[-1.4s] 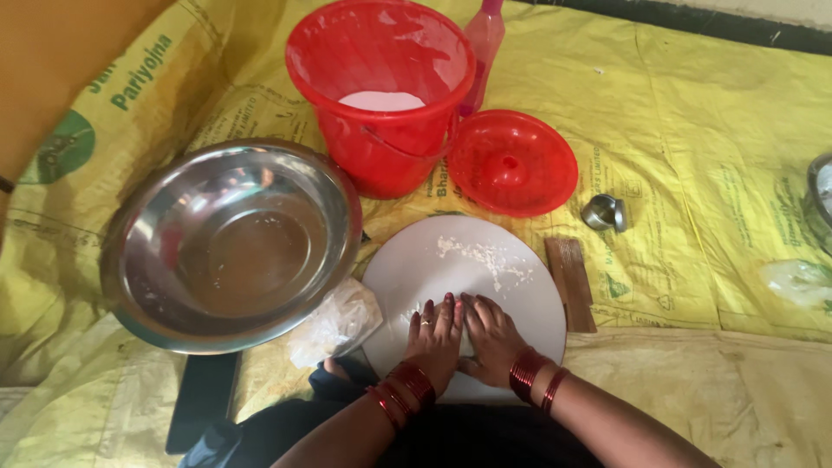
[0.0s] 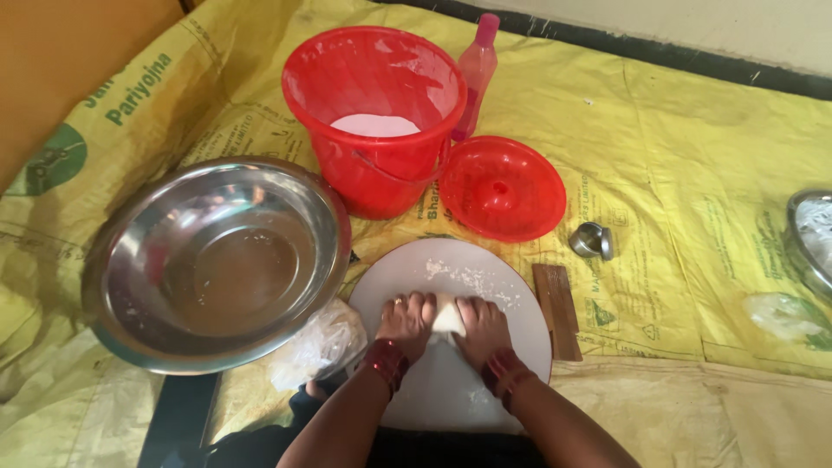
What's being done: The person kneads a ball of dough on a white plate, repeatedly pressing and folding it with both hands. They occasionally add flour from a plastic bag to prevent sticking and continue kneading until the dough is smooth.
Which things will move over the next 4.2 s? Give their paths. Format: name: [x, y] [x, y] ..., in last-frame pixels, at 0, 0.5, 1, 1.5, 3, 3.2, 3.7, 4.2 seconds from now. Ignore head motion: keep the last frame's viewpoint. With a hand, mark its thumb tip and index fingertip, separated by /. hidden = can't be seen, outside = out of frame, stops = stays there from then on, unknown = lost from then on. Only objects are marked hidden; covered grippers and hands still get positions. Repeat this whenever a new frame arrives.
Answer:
white dough: [447, 317] [441, 349] [440, 343] [445, 301] [453, 346] [459, 344] [457, 340] [434, 338]
left hand: [423, 319]/[427, 292] [428, 369]/[429, 339] [430, 372]/[431, 318] [441, 309]/[425, 287] [441, 359]/[425, 326] [431, 338]/[423, 329] [428, 305]/[420, 308] [458, 387]/[455, 340]
right hand: [453, 332]/[459, 297] [453, 380]/[453, 350] [440, 370]/[440, 318] [449, 303]/[458, 284] [480, 424]/[451, 366] [483, 422]/[448, 370] [479, 426]/[439, 375] [475, 342]/[479, 314]

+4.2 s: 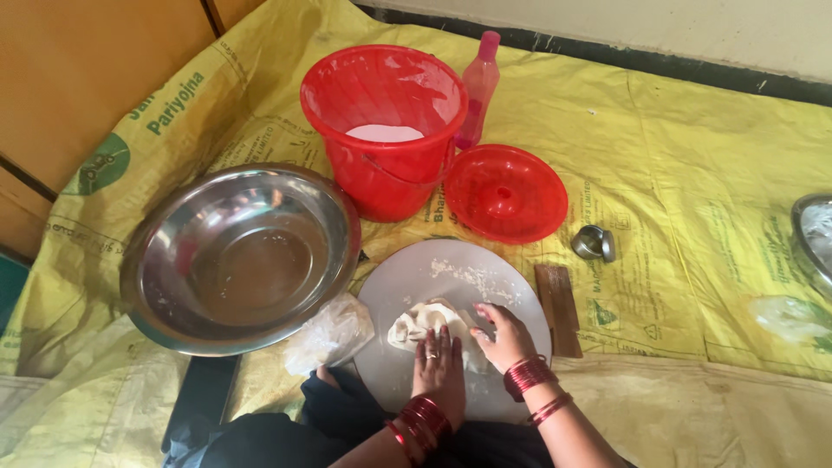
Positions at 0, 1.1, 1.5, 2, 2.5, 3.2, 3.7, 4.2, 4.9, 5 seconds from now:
white dough: [433, 326] [427, 327] [412, 326] [418, 318] [434, 320] stops
left hand: [456, 373]/[453, 327] [434, 404]/[450, 350] [420, 410]/[457, 355] [417, 403]/[445, 360] [446, 381]/[454, 354] [449, 392]/[458, 366] [446, 393]/[466, 354] [465, 407]/[482, 360] stops
right hand: [472, 330]/[477, 304] [451, 308]/[463, 294] [421, 327]/[424, 301] [425, 297]/[433, 287] [464, 352]/[473, 316] [468, 322]/[478, 307] [474, 324]/[488, 306] [477, 352]/[497, 326] [480, 327]/[493, 327] [480, 326]/[494, 320]

